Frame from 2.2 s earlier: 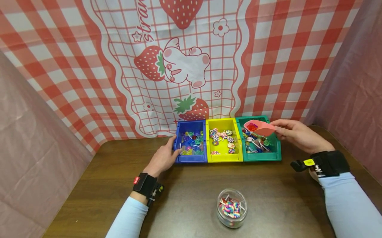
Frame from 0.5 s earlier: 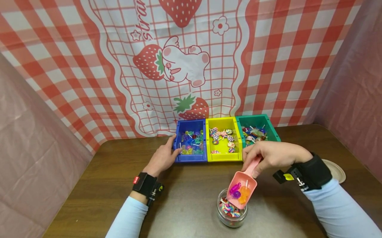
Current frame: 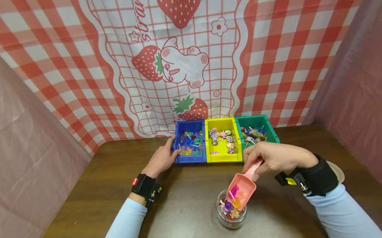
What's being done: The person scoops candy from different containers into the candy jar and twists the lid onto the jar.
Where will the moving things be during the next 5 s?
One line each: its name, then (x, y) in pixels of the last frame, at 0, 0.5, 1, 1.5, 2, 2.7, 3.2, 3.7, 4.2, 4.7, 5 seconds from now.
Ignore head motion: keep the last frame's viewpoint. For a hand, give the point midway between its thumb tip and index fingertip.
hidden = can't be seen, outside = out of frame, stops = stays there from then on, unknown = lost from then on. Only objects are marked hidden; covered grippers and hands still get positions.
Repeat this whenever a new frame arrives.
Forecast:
pink plastic scoop: (242, 188) (244, 188) (245, 166) (266, 136) (263, 133) (263, 137) (263, 140) (267, 140) (267, 143) (260, 144) (260, 143)
right hand: (251, 177) (253, 178) (258, 158) (273, 132) (270, 132) (266, 138) (265, 136) (272, 132) (275, 141) (270, 145) (270, 145)

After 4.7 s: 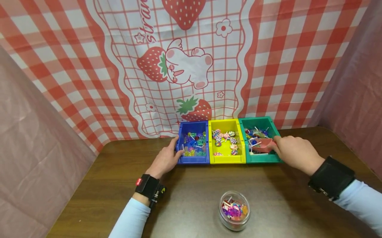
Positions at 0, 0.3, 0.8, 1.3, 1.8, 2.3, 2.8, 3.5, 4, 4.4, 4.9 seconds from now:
pink plastic scoop: (264, 145) (264, 145) (262, 141) (257, 140) (258, 136) (261, 132) (265, 129) (262, 128) (247, 167) (248, 188) (249, 192)
right hand: (274, 147) (274, 147) (273, 144) (267, 141) (268, 140) (273, 135) (279, 133) (279, 133) (264, 162) (261, 179) (261, 183)

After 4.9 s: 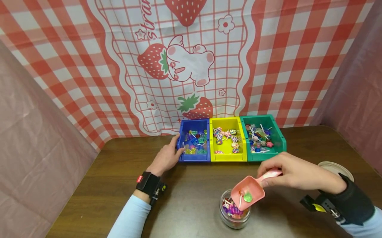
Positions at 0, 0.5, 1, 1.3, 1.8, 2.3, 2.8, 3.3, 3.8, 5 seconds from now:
pink plastic scoop: (250, 191) (252, 191) (254, 192) (267, 150) (272, 131) (265, 127) (266, 133) (263, 135) (260, 133) (260, 128)
right hand: (262, 182) (263, 183) (272, 184) (280, 150) (278, 130) (270, 130) (272, 132) (271, 132) (269, 131) (273, 126)

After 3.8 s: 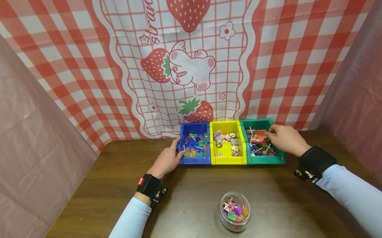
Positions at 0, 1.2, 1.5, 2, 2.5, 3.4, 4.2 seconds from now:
pink plastic scoop: (259, 136) (260, 131) (261, 131) (264, 132) (266, 133) (253, 152) (252, 168)
right hand: (269, 134) (272, 129) (275, 130) (280, 131) (283, 135) (268, 148) (267, 161)

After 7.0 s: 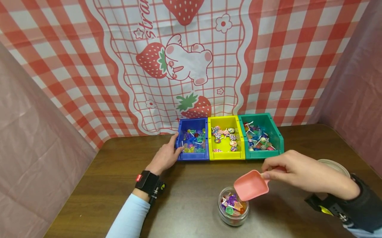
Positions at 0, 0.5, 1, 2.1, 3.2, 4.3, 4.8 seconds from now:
pink plastic scoop: (253, 184) (244, 189) (254, 150) (262, 132) (259, 134) (254, 132) (260, 129)
right hand: (265, 178) (255, 182) (268, 149) (269, 131) (268, 132) (264, 131) (273, 127)

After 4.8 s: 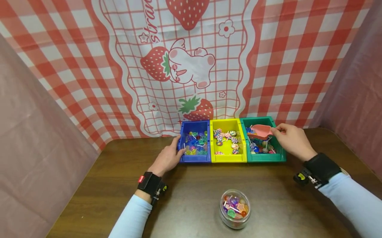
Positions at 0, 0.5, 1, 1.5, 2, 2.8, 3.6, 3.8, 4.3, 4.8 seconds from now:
pink plastic scoop: (261, 132) (264, 130) (261, 136) (253, 166) (252, 184) (252, 190) (248, 192) (247, 191) (245, 197) (251, 150)
right hand: (275, 130) (281, 130) (279, 138) (270, 162) (267, 178) (267, 185) (263, 189) (262, 187) (259, 190) (269, 157)

